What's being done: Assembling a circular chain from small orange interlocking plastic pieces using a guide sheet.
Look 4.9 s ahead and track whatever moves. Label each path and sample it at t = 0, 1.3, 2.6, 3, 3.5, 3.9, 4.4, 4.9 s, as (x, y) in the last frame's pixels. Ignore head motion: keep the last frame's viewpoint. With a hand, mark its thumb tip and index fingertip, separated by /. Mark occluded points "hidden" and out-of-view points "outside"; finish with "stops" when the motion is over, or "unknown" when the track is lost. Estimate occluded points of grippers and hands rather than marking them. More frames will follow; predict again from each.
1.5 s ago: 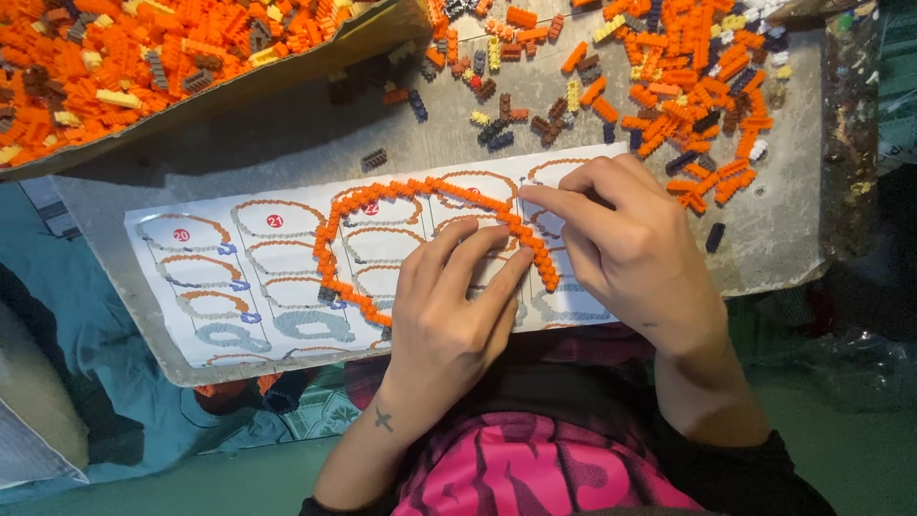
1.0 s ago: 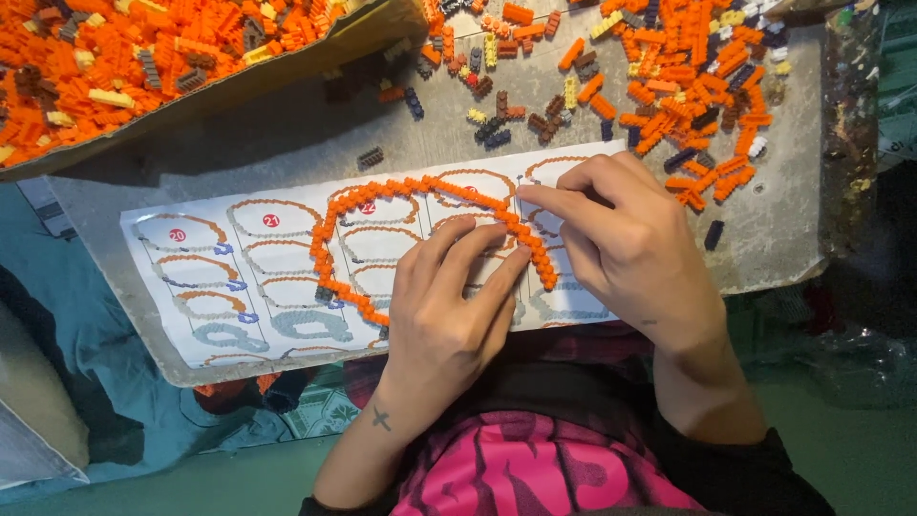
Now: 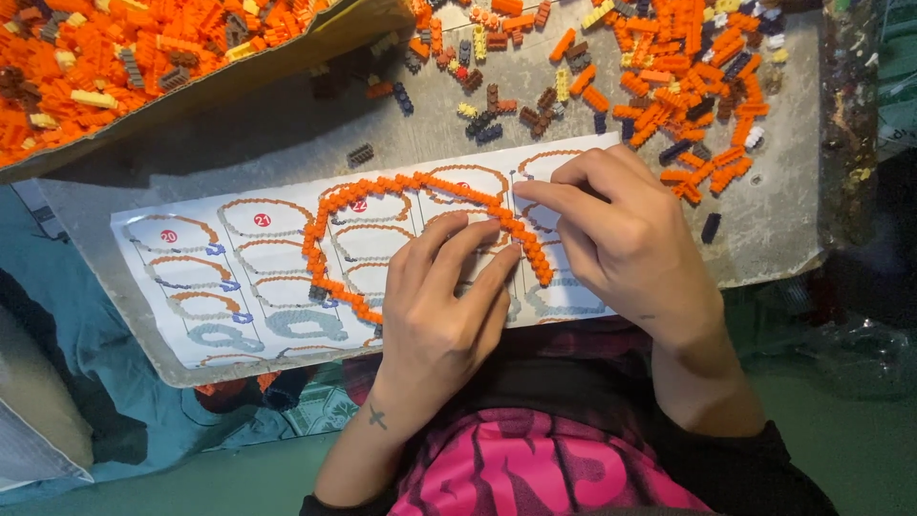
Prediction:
left hand: (498, 269)/(513, 247) (505, 270)/(522, 249) (508, 275)/(523, 253) (511, 273)/(525, 254) (522, 268)/(527, 255) (518, 269)/(526, 255) (521, 269)/(527, 253) (526, 273)/(531, 255)

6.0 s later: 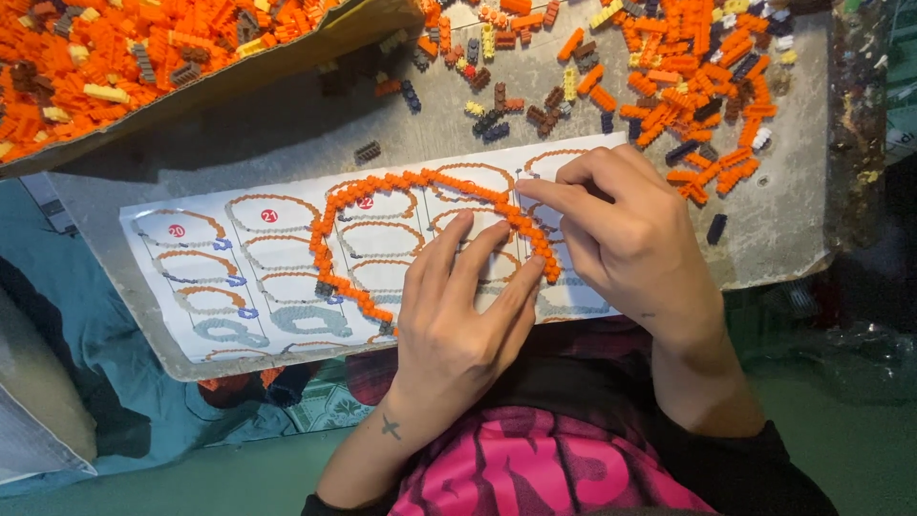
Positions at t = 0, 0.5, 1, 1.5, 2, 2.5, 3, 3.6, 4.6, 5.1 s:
left hand: (531, 274)/(537, 261) (528, 275)/(536, 261) (528, 278)/(537, 262) (528, 282)/(537, 264) (531, 281)/(537, 268) (531, 282)/(540, 267) (531, 283)/(541, 267) (533, 286)/(541, 267) (490, 308)/(488, 277) (418, 325)/(389, 270)
right hand: (570, 189)/(523, 180) (571, 189)/(524, 180) (571, 189)/(523, 180) (564, 190)/(526, 182) (562, 194)/(525, 182) (559, 200)/(526, 184) (560, 205)/(528, 185) (574, 255)/(558, 235) (551, 286)/(562, 266) (526, 295)/(535, 285)

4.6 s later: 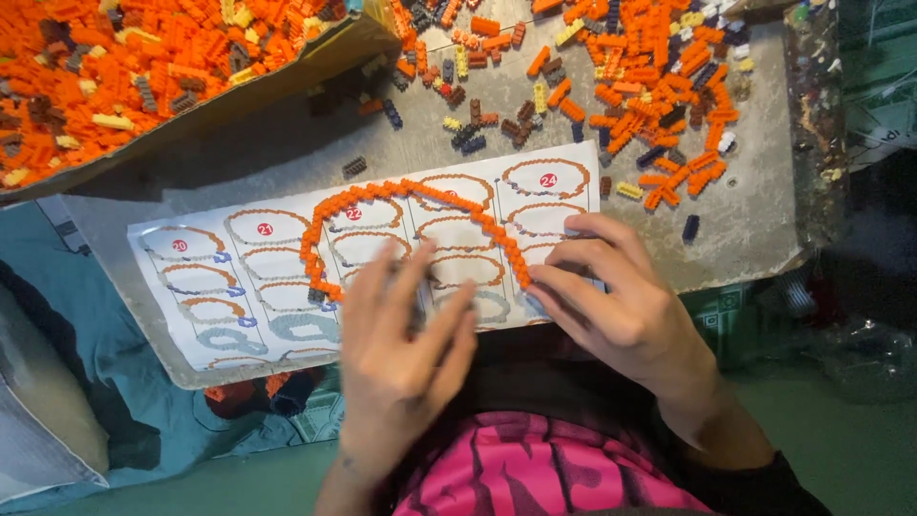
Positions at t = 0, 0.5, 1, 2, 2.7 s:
curved orange brick chain: (375, 189) (364, 182) (344, 152) (328, 154) (321, 146)
small orange brick: (653, 179) (653, 179) (661, 173) hidden (517, 259)
left hand: (473, 311)/(469, 281) (406, 329)/(376, 277) (393, 315)/(372, 264) (462, 277)/(480, 265) (465, 205)/(461, 222)
right hand: (529, 288)/(538, 269) (506, 298)/(513, 288) (648, 189)/(648, 179) (544, 282)/(544, 269) (522, 267)/(517, 261)

